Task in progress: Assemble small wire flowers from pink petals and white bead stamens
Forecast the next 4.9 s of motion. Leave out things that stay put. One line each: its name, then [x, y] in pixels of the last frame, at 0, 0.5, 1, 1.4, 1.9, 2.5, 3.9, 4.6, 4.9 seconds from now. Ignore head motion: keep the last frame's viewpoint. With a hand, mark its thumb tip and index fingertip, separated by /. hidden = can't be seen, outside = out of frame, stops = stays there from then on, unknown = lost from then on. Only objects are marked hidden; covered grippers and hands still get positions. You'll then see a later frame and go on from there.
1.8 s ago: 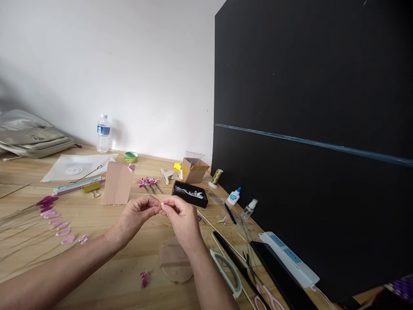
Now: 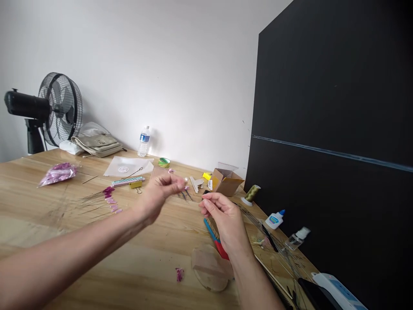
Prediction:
white bead stamen on wire: [186, 180] [135, 153] [138, 144] [122, 130] [118, 127] [134, 139] [147, 156] [169, 186] [168, 185]
pale pink petal on wire: [123, 222] [123, 222] [123, 222] [123, 225] [122, 222] [145, 222] [162, 200] [209, 187] [207, 190]
left hand: [188, 182]/[184, 185] [135, 156]/[132, 157] [139, 148]/[136, 149] [123, 134]/[120, 136] [120, 132]/[117, 133] [135, 145]/[132, 146] [148, 159]/[146, 161] [169, 188]/[166, 194] [168, 188]/[169, 190]
right hand: [203, 199]/[201, 199] [144, 225]/[137, 228] [132, 226]/[127, 232] [130, 224]/[129, 230] [135, 224]/[132, 230] [143, 220]/[140, 218] [155, 206]/[154, 202] [202, 185]/[194, 183] [201, 187]/[192, 186]

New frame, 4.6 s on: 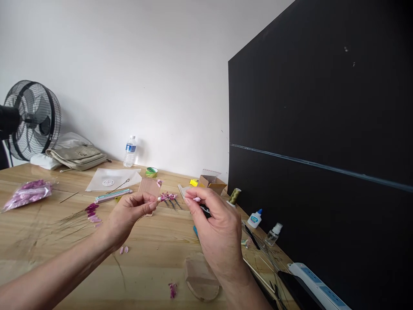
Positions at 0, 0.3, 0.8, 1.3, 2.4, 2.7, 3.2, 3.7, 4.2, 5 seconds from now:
right hand: [191, 197]/[184, 196] [190, 199]/[182, 199] [190, 202]/[182, 201] [190, 203]/[188, 200] [184, 212]/[179, 212] [170, 215]/[164, 219] [168, 212]/[162, 219] [175, 210]/[169, 220] [173, 210]/[168, 221] [174, 213]/[171, 224]

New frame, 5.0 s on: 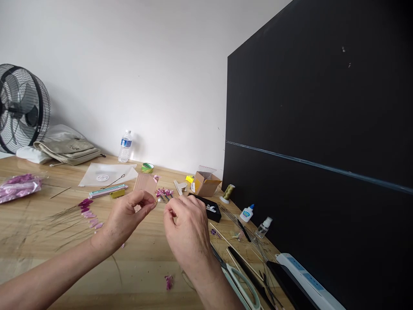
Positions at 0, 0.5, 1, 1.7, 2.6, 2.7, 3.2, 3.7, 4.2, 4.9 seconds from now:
white bead stamen on wire: [159, 200] [161, 204] [162, 205] [161, 204] [158, 197] [161, 204] [170, 221] [171, 229] [162, 209] [164, 229]
pale pink petal on wire: hidden hidden hidden hidden [189, 232] [185, 236] [162, 255] [159, 266] [151, 242] [148, 255]
large scissors with pale green handles: [233, 276] [233, 276] [233, 276] [233, 276] [233, 276] [233, 276] [233, 276] [233, 276] [233, 277] [243, 262]
left hand: [153, 203]/[154, 208] [157, 206]/[156, 212] [156, 208]/[156, 213] [157, 207]/[160, 205] [157, 200]/[154, 208] [162, 206]/[156, 216] [171, 223]/[164, 237] [173, 232]/[164, 246] [162, 213]/[154, 222] [164, 232]/[159, 237]
right hand: [171, 208]/[168, 219] [172, 207]/[167, 217] [170, 206]/[165, 214] [171, 208]/[165, 215] [178, 202]/[178, 208] [179, 203]/[180, 205] [168, 208]/[167, 211] [191, 204]/[188, 205] [234, 270]/[234, 270] [242, 281]/[228, 252]

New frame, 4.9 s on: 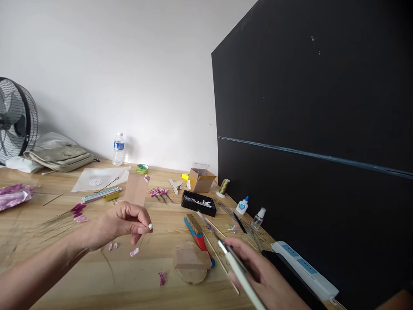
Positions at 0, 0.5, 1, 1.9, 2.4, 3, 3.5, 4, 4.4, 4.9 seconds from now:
white bead stamen on wire: [150, 226] [151, 237] [150, 242] [151, 205] [150, 204] [149, 203] [155, 213] [149, 203] [154, 211] [154, 211]
pale pink petal on wire: [134, 252] [128, 259] [127, 262] [148, 236] [157, 231] [186, 220] [180, 209] [176, 199] [180, 208] hidden
large scissors with pale green handles: [227, 251] [185, 262] [183, 266] [222, 271] [217, 271] stops
left hand: [150, 229]/[146, 234] [149, 242]/[143, 244] [149, 246]/[145, 251] [151, 207]/[145, 219] [151, 207]/[146, 223] [150, 205]/[146, 216] [155, 214]/[151, 225] [151, 206]/[145, 218] [155, 214]/[151, 225] [154, 213]/[151, 222]
right hand: [229, 271]/[218, 244] [188, 286]/[180, 270] [182, 287]/[181, 278] [222, 256]/[216, 263] [151, 215]/[151, 213] [172, 213]/[167, 220] [171, 215]/[166, 222] [179, 208]/[183, 198] [161, 208]/[159, 211] [166, 209]/[158, 215]

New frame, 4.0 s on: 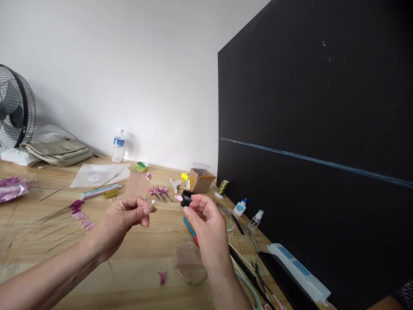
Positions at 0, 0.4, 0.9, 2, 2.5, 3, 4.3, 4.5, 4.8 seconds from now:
white bead stamen on wire: [153, 202] [158, 210] [157, 210] [155, 208] [157, 208] [157, 209] [157, 211] stops
pale pink petal on wire: [179, 198] [184, 208] hidden [189, 211] [180, 240] [175, 241] [175, 235] [175, 235] [171, 238]
left hand: [155, 205]/[149, 217] [159, 214]/[154, 225] [157, 213]/[154, 221] [156, 209]/[151, 217] [156, 211]/[150, 218] [155, 212]/[150, 219] [155, 215]/[151, 221] stops
right hand: [182, 207]/[187, 198] [165, 207]/[163, 210] [170, 209]/[162, 215] [170, 212]/[166, 215] [170, 222]/[160, 224] [170, 225]/[156, 227] [169, 223]/[158, 225] [169, 223]/[158, 224] [168, 225]/[155, 227]

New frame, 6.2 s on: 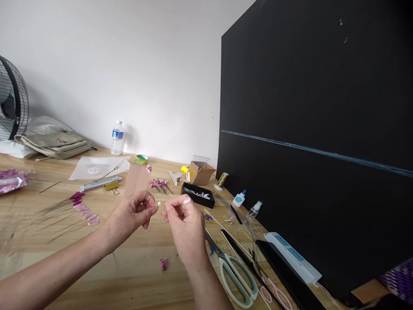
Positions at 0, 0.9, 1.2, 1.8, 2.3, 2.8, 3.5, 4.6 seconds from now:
white bead stamen on wire: [159, 204] [162, 203] [161, 202] [161, 200] [162, 199] [160, 200] [157, 197] [156, 196]
pale pink petal on wire: [187, 201] [177, 186] [175, 185] [196, 191] [195, 211] [195, 213] [187, 202] [186, 203]
left hand: [159, 207]/[153, 210] [163, 207]/[162, 208] [161, 204]/[158, 212] [159, 201]/[157, 207] [157, 199]/[159, 201] [160, 202]/[161, 206] [163, 207]/[156, 217] [161, 208]/[158, 216]
right hand: [168, 205]/[169, 208] [162, 202]/[160, 202] [160, 202]/[160, 200] [171, 199]/[172, 197] [169, 203]/[169, 205] [168, 202]/[171, 206] [163, 207]/[164, 209] [164, 207]/[160, 212]

